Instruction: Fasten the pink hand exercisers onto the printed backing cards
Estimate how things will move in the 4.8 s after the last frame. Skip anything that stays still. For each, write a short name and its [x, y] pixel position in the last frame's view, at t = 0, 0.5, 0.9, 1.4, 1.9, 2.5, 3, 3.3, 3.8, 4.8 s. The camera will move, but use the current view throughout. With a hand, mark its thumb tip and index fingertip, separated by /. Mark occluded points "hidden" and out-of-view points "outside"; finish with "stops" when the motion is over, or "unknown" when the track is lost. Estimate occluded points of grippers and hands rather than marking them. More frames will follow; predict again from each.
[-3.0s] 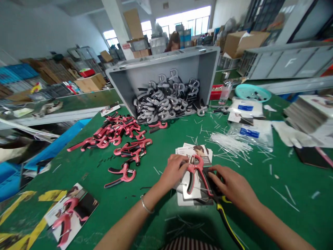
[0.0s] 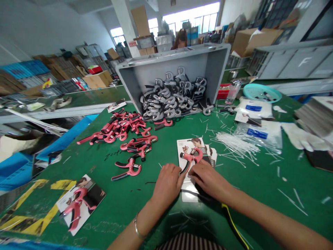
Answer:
pink hand exerciser: [193, 159] [193, 159] [194, 158] [193, 158] [194, 157] [184, 162] [187, 164] [191, 164] [191, 165] [160, 147]
printed backing card: [191, 162] [191, 162] [193, 161] [192, 161] [192, 161] [186, 163] [186, 168] [191, 168] [189, 168] [155, 149]
yellow and black cutting pliers: [225, 207] [225, 207] [225, 207] [225, 207] [225, 207] [225, 207] [244, 208] [228, 188] [211, 172] [189, 170]
left hand: [185, 174]/[184, 173] [187, 169]/[191, 169] [186, 169]/[190, 168] [187, 170]/[189, 164] [186, 173]/[183, 162] [173, 172]/[173, 168] [180, 171]/[183, 172] [186, 173]/[186, 168] [186, 174]/[186, 169] [164, 159]/[162, 155]
right hand: [192, 174]/[191, 177] [196, 169]/[194, 171] [194, 169]/[193, 171] [191, 170]/[191, 171] [190, 170]/[189, 172] [226, 197]/[226, 180] [262, 212]/[244, 213] [238, 208]/[223, 199] [219, 179]/[209, 162] [194, 180]/[188, 164]

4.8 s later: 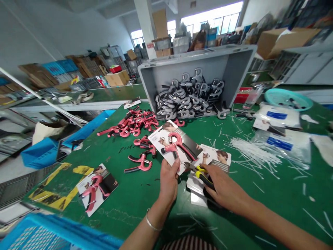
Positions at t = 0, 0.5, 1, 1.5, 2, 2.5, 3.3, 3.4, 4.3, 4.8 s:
pink hand exerciser: [175, 147] [177, 150] [78, 181] stops
printed backing card: [175, 147] [177, 152] [76, 188] stops
yellow and black cutting pliers: [200, 173] [198, 178] [228, 223] [235, 228] stops
printed backing card: [212, 170] [212, 170] [212, 170] [221, 171] [212, 170] [203, 174] [179, 172] [179, 171] [186, 160] [186, 161]
white zip tie: hidden hidden hidden hidden hidden [243, 186] [212, 150] [200, 156] [212, 163] [208, 168]
left hand: [179, 159]/[176, 155] [177, 162]/[176, 159] [130, 165]/[129, 166] [199, 166]/[192, 162] [197, 170]/[193, 172] [192, 173]/[191, 174] [180, 172]/[179, 173] [179, 172]/[177, 172] [181, 165]/[181, 163] [179, 165]/[179, 164]
right hand: [206, 184]/[201, 167] [201, 187]/[196, 181] [247, 249]/[230, 213] [247, 167]/[247, 168] [240, 168]/[242, 169] [240, 180]/[238, 182] [207, 156]/[207, 157] [200, 156]/[200, 157] [205, 163]/[203, 161] [201, 167]/[197, 163]

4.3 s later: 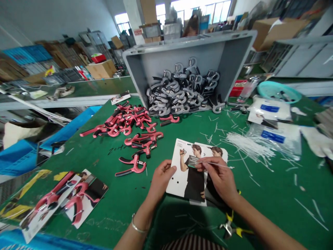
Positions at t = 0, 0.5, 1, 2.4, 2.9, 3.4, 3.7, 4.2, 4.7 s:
printed backing card: [187, 170] [186, 170] [183, 170] [189, 176] [187, 171] [187, 173] [185, 174] [201, 169] [209, 180]
white zip tie: [212, 163] [207, 168] [200, 169] [192, 168] [190, 169] [186, 167] [193, 172] hidden hidden
left hand: [178, 166]/[178, 165] [176, 167]/[176, 165] [173, 166]/[174, 164] [185, 182]/[189, 181] [180, 173]/[180, 171] [175, 168]/[177, 163] [172, 166]/[175, 164] [186, 172]/[186, 165] [186, 175]/[187, 171]
right hand: [204, 164]/[202, 162] [200, 168]/[196, 164] [194, 168]/[190, 166] [195, 166]/[193, 167] [195, 169]/[189, 171] [186, 169]/[187, 170] [205, 170]/[204, 170] [221, 150]/[220, 150] [241, 155]/[240, 158]

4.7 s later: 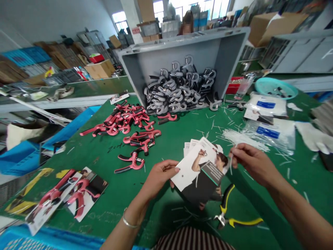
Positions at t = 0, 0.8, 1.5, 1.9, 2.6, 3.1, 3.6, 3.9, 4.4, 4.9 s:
printed backing card: [200, 173] [204, 194] [212, 200] [212, 200] [206, 203] [202, 204] [203, 208] [200, 203] [204, 212] [192, 169]
white zip tie: [231, 162] [204, 170] [209, 162] [207, 161] [197, 166] [195, 174] [193, 171] [189, 179] [183, 183] [171, 168]
left hand: [180, 169]/[181, 166] [188, 166]/[189, 170] [186, 167]/[188, 169] [188, 181]/[187, 180] [179, 179]/[186, 177] [184, 182]/[189, 180] [182, 187]/[186, 183] [185, 183]/[184, 176] [177, 183]/[180, 178] [168, 170]/[164, 164]
right hand: [232, 149]/[232, 152] [204, 174]/[198, 171] [199, 169]/[200, 171] [196, 171]/[198, 172] [192, 170]/[194, 170] [194, 178]/[191, 179] [192, 174]/[190, 175] [191, 184]/[189, 177] [187, 199]/[186, 189] [206, 156]/[201, 150]

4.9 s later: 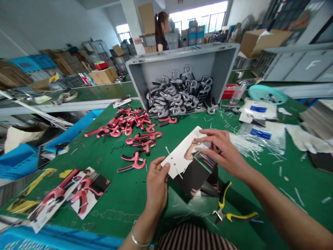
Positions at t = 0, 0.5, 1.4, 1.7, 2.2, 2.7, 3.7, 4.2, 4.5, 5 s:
printed backing card: [191, 162] [200, 167] [204, 166] [204, 166] [204, 166] [205, 167] [208, 169] [209, 168] [207, 169] [205, 168]
pink hand exerciser: [134, 162] [134, 162] [197, 153] [204, 164] [206, 162] [206, 162] [207, 166] [208, 166] [207, 166] [205, 165]
left hand: [170, 164]/[166, 160] [163, 170]/[165, 163] [194, 154]/[189, 160] [194, 161]/[192, 166] [186, 175]/[186, 175] [205, 152]/[207, 153] [204, 161]/[205, 161] [206, 163]/[207, 165] [205, 159]/[205, 163] [210, 182]/[211, 186]
right hand: [204, 150]/[199, 145] [198, 161]/[195, 163] [203, 163]/[207, 167] [213, 172]/[217, 176] [210, 170]/[205, 167] [206, 167]/[205, 168] [209, 167]/[208, 170] [209, 166]/[208, 169] [208, 165]/[205, 166] [207, 164]/[205, 163]

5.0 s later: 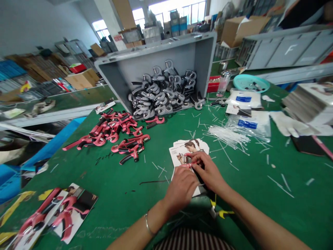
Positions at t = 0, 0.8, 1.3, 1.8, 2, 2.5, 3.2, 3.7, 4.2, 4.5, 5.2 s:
yellow and black cutting pliers: [217, 210] [217, 210] [217, 210] [217, 210] [217, 210] [217, 210] [217, 210] [217, 210] [217, 210] [221, 197] [215, 161]
printed backing card: [190, 171] [188, 175] [187, 174] [187, 175] [187, 175] [186, 173] [185, 154] [184, 148] [171, 159] [173, 166] [189, 163]
pink hand exerciser: [191, 166] [189, 167] [189, 166] [189, 167] [188, 167] [189, 166] [185, 146] [184, 143] [174, 159] [177, 162] [189, 158]
left hand: [198, 183]/[199, 187] [179, 188]/[182, 186] [184, 182]/[186, 183] [183, 184]/[185, 185] [184, 185]/[186, 187] [184, 186]/[184, 190] [175, 157]/[176, 161] [176, 158]/[176, 154] [160, 160]/[158, 155] [169, 160]/[170, 157] [184, 157]/[185, 151]
right hand: [193, 164]/[191, 164] [192, 185]/[189, 187] [190, 181]/[188, 180] [190, 184]/[189, 186] [189, 185]/[189, 186] [188, 185]/[187, 185] [179, 159]/[178, 159] [177, 155]/[177, 157] [225, 212]/[210, 178] [228, 202]/[218, 190] [220, 166]/[210, 153]

